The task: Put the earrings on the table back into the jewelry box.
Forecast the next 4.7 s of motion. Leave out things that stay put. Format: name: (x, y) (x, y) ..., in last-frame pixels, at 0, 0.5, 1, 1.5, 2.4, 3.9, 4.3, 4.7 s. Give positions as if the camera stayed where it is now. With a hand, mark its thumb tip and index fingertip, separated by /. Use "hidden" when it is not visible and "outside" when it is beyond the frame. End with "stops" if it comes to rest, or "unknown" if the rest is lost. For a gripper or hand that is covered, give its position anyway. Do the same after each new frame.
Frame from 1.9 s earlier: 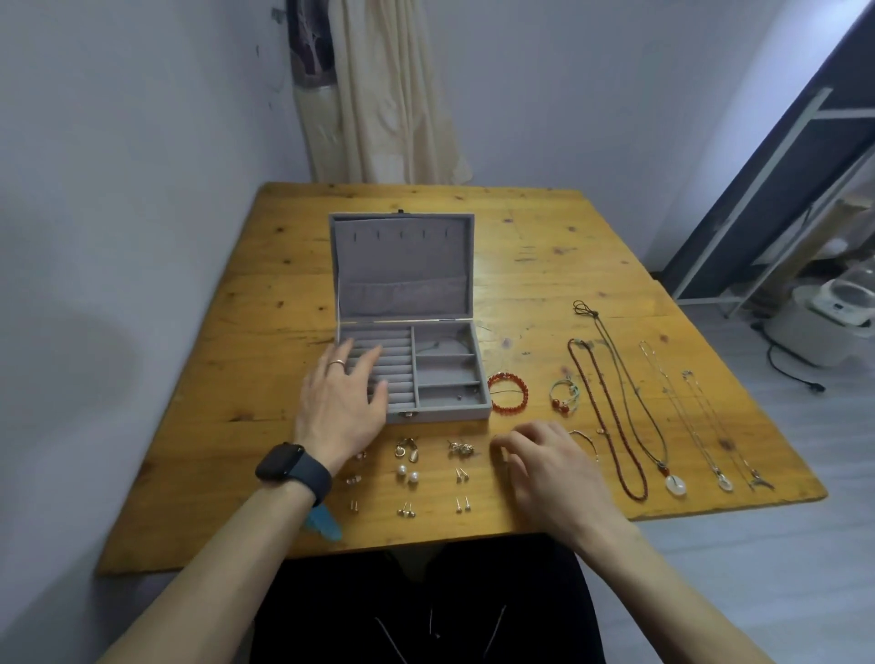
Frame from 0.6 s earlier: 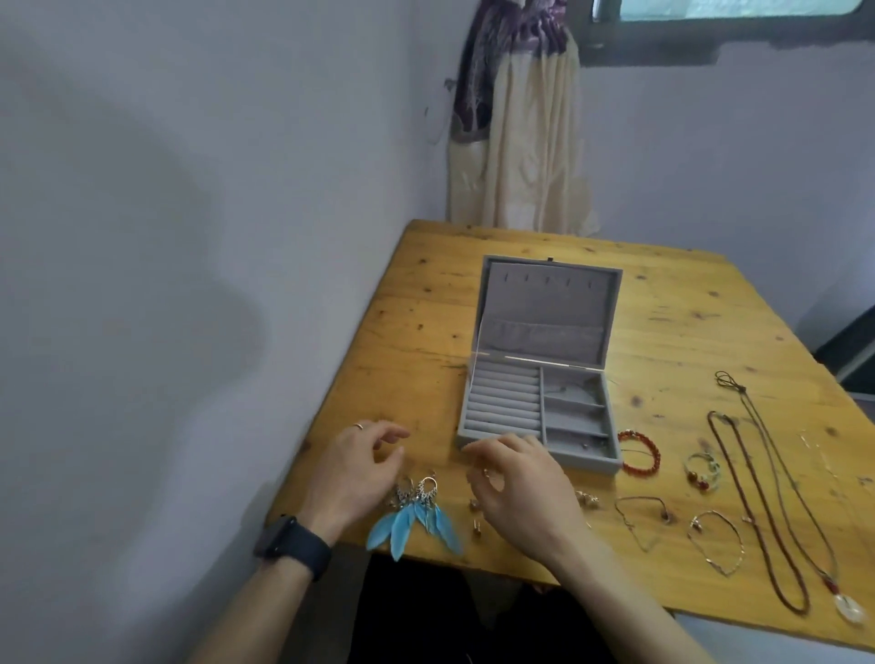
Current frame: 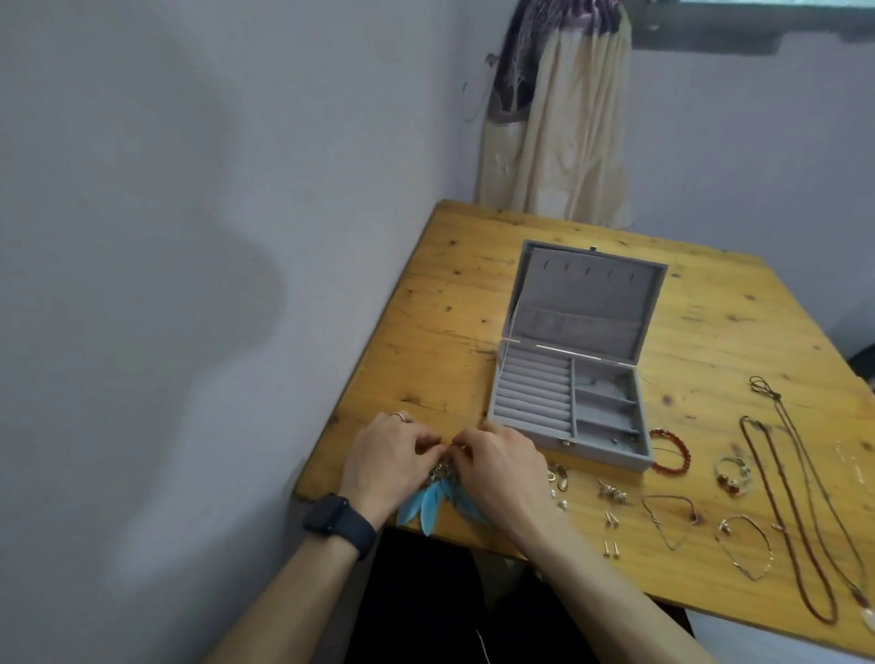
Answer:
blue feather earring: (427, 497) (429, 477) (485, 404) (517, 353) hidden (526, 306) (533, 310) (532, 311)
blue feather earring: (462, 500) (459, 487) (527, 415) (571, 302) (552, 285) (550, 298) (547, 303) (543, 306)
left hand: (449, 437)/(441, 427) (438, 412)/(439, 421) (490, 350)/(492, 357) (535, 304)/(531, 308) (543, 332)/(538, 334) (547, 270)/(547, 275) (539, 268)/(537, 274) (536, 272)/(535, 277)
right hand: (450, 438)/(455, 439) (460, 425)/(465, 431) (541, 368)/(535, 363) (591, 258)/(586, 256) (564, 236)/(559, 234) (562, 264)/(560, 257) (558, 260)/(566, 257) (561, 257)/(571, 256)

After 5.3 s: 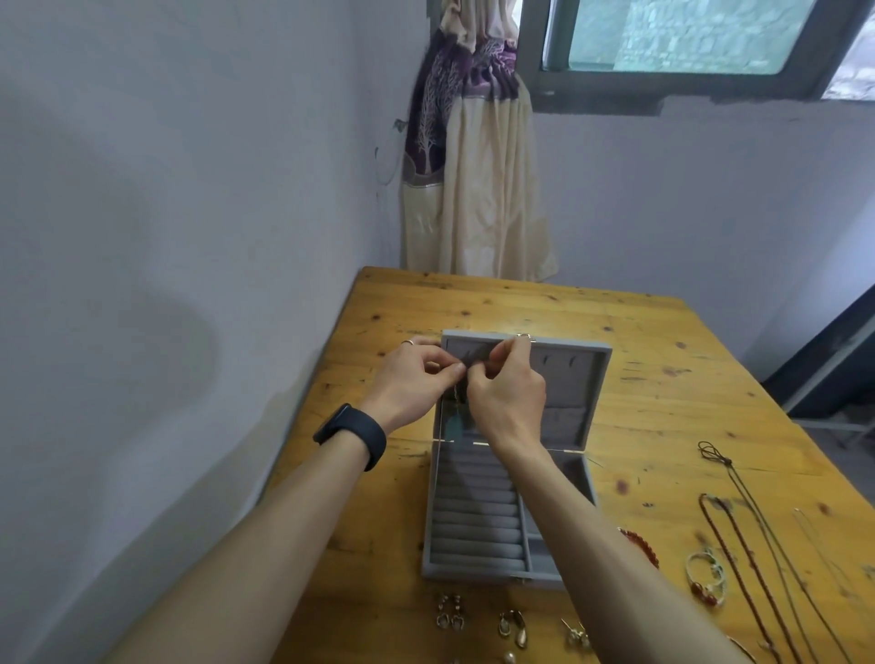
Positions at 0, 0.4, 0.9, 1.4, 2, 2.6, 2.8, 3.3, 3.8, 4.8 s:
blue feather earring: (455, 416) (452, 411) (454, 405) (460, 399) (479, 388) (476, 390) (468, 390) (467, 385) (469, 382) (465, 390)
left hand: (462, 365)/(462, 367) (460, 356)/(459, 362) (461, 355)/(464, 363) (463, 347)/(466, 354) (504, 326)/(500, 330) (485, 350)/(483, 359) (470, 350)/(464, 360) (472, 349)/(474, 356) (462, 340)/(446, 320) (471, 366)/(446, 327)
right hand: (481, 359)/(494, 356) (470, 380)/(477, 386) (467, 387)/(469, 388) (485, 391)/(486, 387) (493, 375)/(483, 359) (482, 388)/(482, 379) (475, 397)/(473, 392) (474, 369)/(481, 368) (482, 357)/(482, 362) (480, 367)/(477, 370)

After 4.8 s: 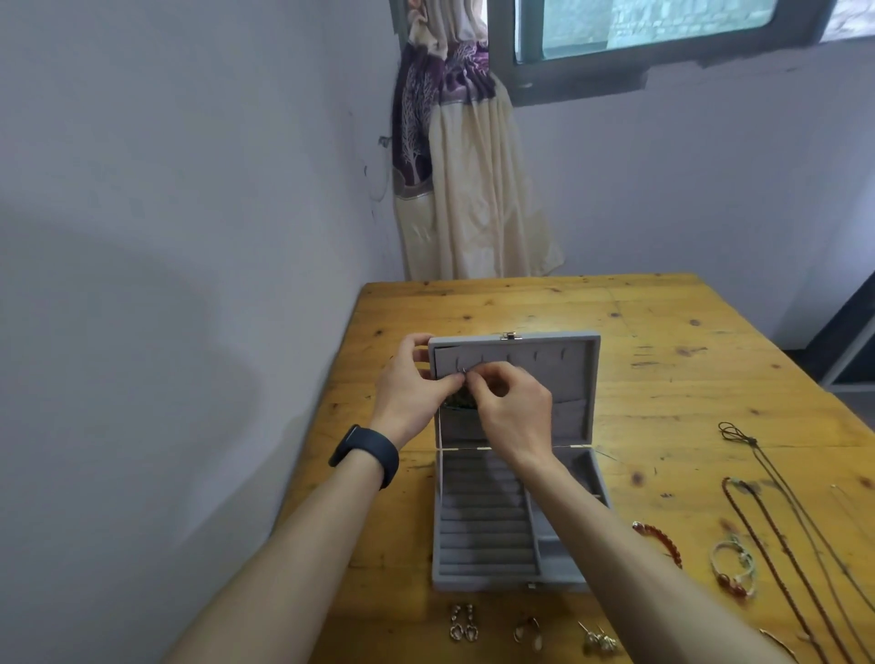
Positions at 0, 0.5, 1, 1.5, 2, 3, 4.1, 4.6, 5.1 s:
silver drop earring: (455, 623) (455, 623) (455, 623) (455, 623) (455, 630) (495, 558) (509, 491) stops
silver drop earring: (472, 623) (472, 623) (472, 623) (472, 623) (466, 624) (531, 581) (515, 485) stops
left hand: (463, 372)/(435, 336) (463, 388)/(433, 341) (468, 401)/(433, 354) (437, 419)/(425, 388) (449, 608)/(445, 592) (487, 540)/(491, 531) (500, 461)/(503, 460) (497, 469)/(499, 462) (494, 479)/(493, 466)
right hand: (471, 372)/(469, 375) (477, 399)/(482, 396) (477, 409)/(483, 403) (489, 464)/(489, 447) (469, 616)/(476, 598) (533, 550)/(535, 551) (515, 458)/(521, 462) (515, 457)/(515, 458) (524, 447)/(521, 443)

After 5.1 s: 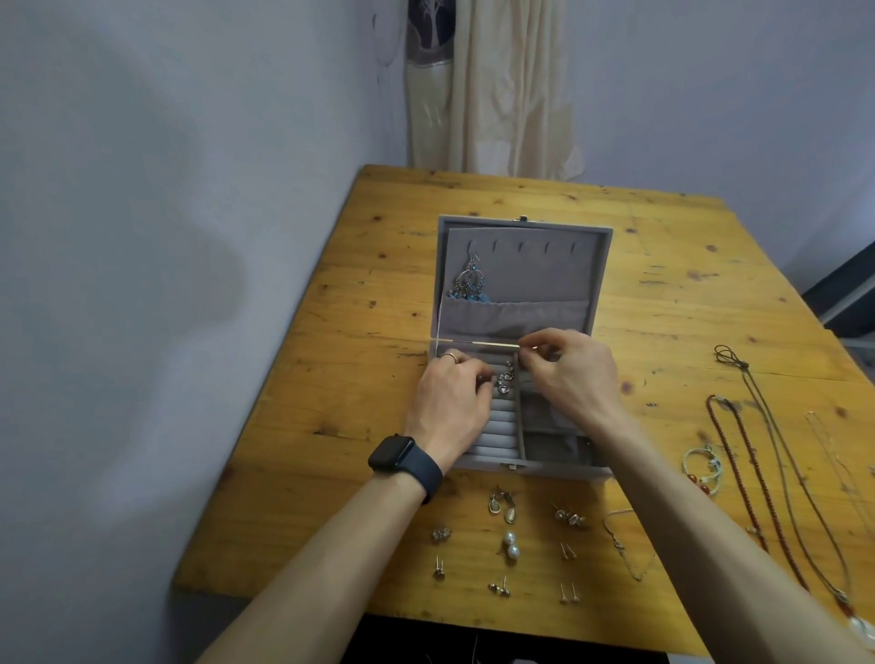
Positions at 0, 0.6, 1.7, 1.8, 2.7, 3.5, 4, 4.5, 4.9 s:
gold oval drop earring: (494, 502) (494, 502) (494, 502) (494, 502) (494, 502) (494, 502) (495, 497) (496, 491) (485, 437)
gold oval drop earring: (510, 511) (510, 511) (510, 511) (510, 511) (510, 511) (510, 511) (507, 507) (504, 503) (522, 459)
left hand: (488, 372)/(488, 361) (489, 379)/(488, 362) (487, 383)/(492, 368) (488, 384)/(493, 369) (487, 384)/(492, 368) (483, 440)/(490, 430) (506, 482)/(505, 462) (492, 477)/(495, 479) (484, 425)/(486, 426)
right hand: (523, 345)/(519, 341) (493, 374)/(493, 367) (490, 351)/(503, 354) (489, 352)/(504, 353) (517, 363)/(496, 352) (539, 463)/(537, 452) (507, 491)/(503, 472) (510, 495)/(503, 482) (529, 452)/(523, 446)

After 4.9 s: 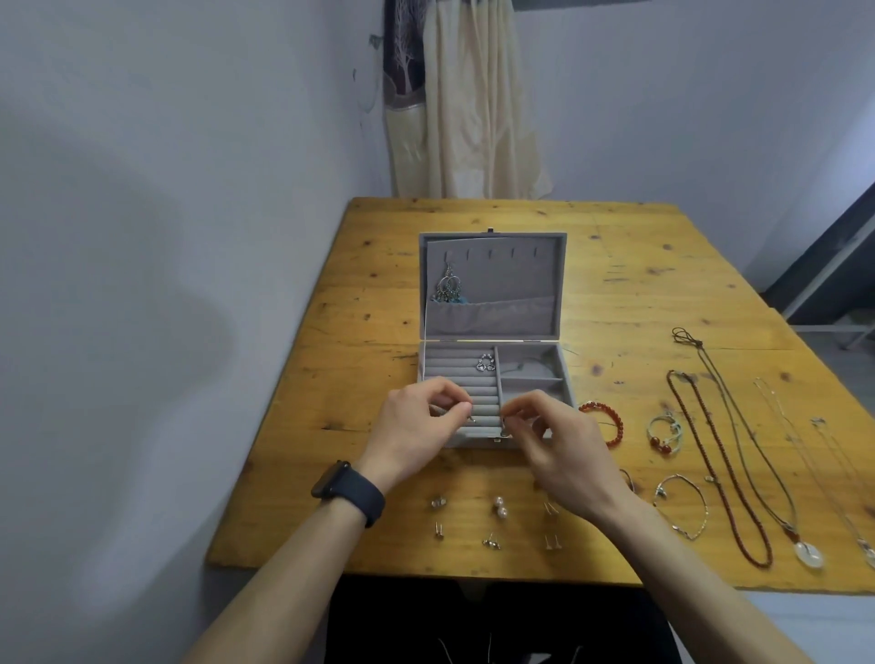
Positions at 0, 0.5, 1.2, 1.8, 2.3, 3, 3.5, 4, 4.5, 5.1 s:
gold oval drop earring: (470, 415) (441, 383) hidden hidden (446, 360) (439, 361) stops
gold oval drop earring: (503, 430) (457, 391) hidden hidden (451, 363) stops
silver round stud earring: (433, 504) (433, 504) (433, 504) (433, 504) (433, 504) (433, 504) (433, 504) (433, 504) (423, 475) (410, 441)
silver round stud earring: (442, 502) (442, 502) (442, 502) (442, 502) (442, 502) (442, 502) (442, 502) (442, 502) (461, 474) (484, 437)
left hand: (468, 403)/(470, 404) (440, 366)/(438, 366) (433, 347)/(436, 344) (437, 344)/(436, 343) (438, 348)/(441, 341) (431, 373)/(436, 364) (429, 376)/(435, 355) (404, 422)/(413, 403) (433, 505)/(432, 491) (416, 443)/(414, 429)
right hand: (508, 422)/(502, 417) (461, 374)/(455, 372) (450, 345)/(447, 345) (448, 341)/(461, 340) (484, 362)/(488, 358) (458, 378)/(457, 368) (453, 377)/(452, 369) (465, 441)/(464, 426) (434, 501)/(433, 486) (487, 446)/(482, 437)

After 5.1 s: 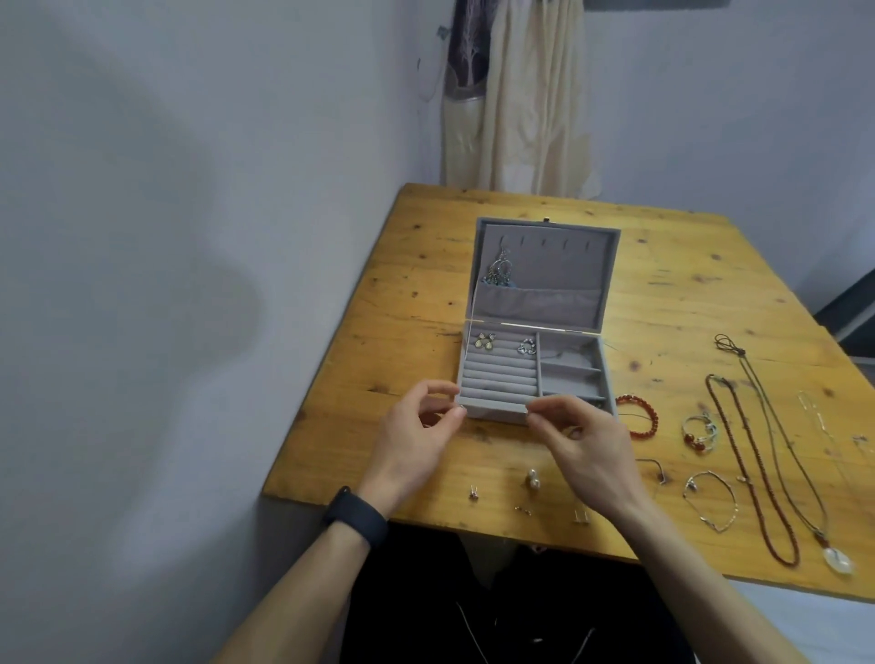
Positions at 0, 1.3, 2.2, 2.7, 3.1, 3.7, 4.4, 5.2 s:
silver round stud earring: (455, 407) (514, 357) (522, 365) (521, 365) (524, 366) (524, 366) (524, 366) hidden
silver round stud earring: (526, 411) (527, 361) (531, 367) stops
gold ornate stud earring: (573, 457) (573, 457) (573, 457) (573, 457) (573, 457) (576, 455) (492, 370) (495, 362)
gold ornate stud earring: (587, 463) (587, 463) (587, 463) (587, 463) (587, 463) (585, 462) (558, 393) (506, 369)
left hand: (461, 409)/(461, 395) (512, 354)/(513, 352) (525, 359)/(520, 359) (521, 353)/(521, 356) (550, 412)/(557, 409) (582, 444)/(581, 439) (490, 363)/(490, 361) (499, 356)/(495, 351)
right hand: (528, 419)/(525, 410) (530, 353)/(527, 356) (565, 390)/(563, 385) (571, 401)/(565, 389) (604, 458)/(599, 438) (593, 468)/(590, 457) (564, 402)/(562, 390) (509, 351)/(505, 356)

